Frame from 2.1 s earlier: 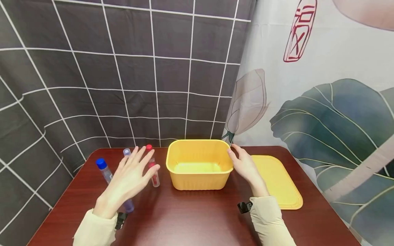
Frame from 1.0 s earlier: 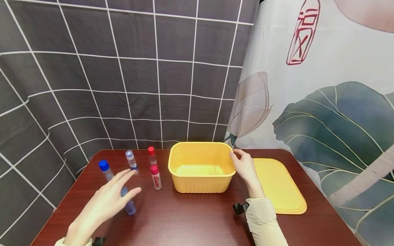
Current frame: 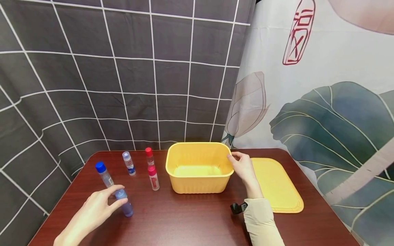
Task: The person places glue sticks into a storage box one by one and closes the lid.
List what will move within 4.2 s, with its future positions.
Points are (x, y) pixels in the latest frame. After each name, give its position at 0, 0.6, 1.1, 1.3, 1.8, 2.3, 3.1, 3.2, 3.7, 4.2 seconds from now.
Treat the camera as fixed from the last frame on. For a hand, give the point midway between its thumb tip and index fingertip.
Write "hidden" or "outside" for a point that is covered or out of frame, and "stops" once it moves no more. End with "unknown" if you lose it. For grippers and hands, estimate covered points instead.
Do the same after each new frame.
translucent light-blue glue stick: (124, 203) (124, 203) (125, 191) (131, 183) (150, 165) (178, 152) (207, 150) (208, 151) (211, 158) (216, 160)
left hand: (128, 196) (126, 197) (127, 184) (133, 175) (155, 159) (182, 144) (214, 143) (215, 144) (216, 154) (219, 158)

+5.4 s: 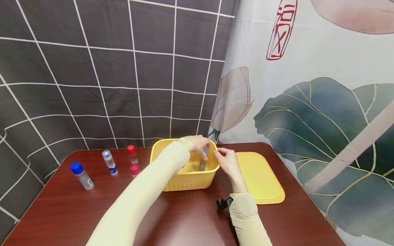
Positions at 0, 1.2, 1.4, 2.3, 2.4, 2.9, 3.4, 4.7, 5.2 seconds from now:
glue stick with pink-red cap and label: (136, 174) (136, 174) (136, 174) (136, 174) (136, 174) (136, 174) (136, 178) (136, 152) (157, 142)
left hand: (210, 154) (189, 143) (179, 145) (140, 161) (139, 162) (140, 167) (140, 170) (140, 145) (163, 135)

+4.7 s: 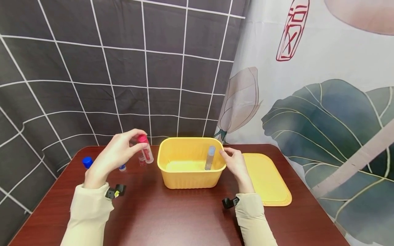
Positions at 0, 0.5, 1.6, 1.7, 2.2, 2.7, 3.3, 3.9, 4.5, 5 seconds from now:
glue stick with pink-red cap and label: (146, 149) (166, 139) (196, 151) (197, 153) (202, 157) stops
left hand: (149, 142) (172, 134) (202, 148) (203, 149) (206, 153) (207, 154) (206, 154) (204, 155) (198, 148) (176, 149)

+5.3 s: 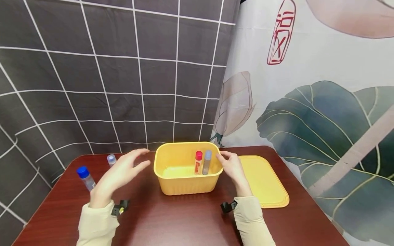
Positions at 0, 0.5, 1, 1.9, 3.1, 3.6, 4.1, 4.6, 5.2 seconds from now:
clear glue stick with dark-blue cap: (88, 179) (88, 179) (88, 179) (87, 180) (92, 176) (99, 166) (120, 162) (132, 161) (155, 152)
left hand: (151, 158) (117, 158) (93, 162) (88, 170) (92, 168) (100, 159) (119, 156) (135, 157) (160, 149)

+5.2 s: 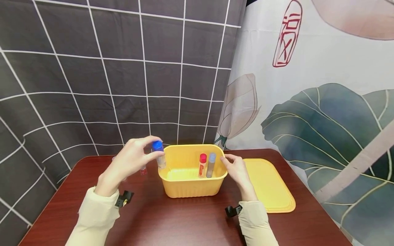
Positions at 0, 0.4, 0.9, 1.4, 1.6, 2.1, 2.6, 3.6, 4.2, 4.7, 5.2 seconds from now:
clear glue stick with dark-blue cap: (160, 154) (175, 153) (189, 160) (191, 163) stops
left hand: (165, 151) (182, 151) (195, 158) (197, 160) (198, 159) (197, 160) (198, 160) (197, 157) (192, 149) (173, 148) (151, 152)

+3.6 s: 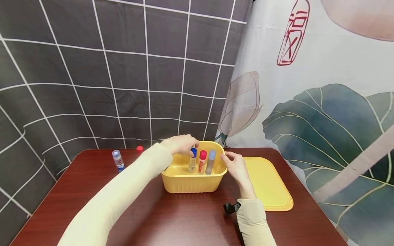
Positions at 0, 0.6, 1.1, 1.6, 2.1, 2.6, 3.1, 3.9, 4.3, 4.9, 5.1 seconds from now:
left hand: (198, 154) (193, 146) (174, 144) (152, 147) (136, 152) (127, 154) (123, 154) (119, 154) (117, 155) (118, 152) (119, 151)

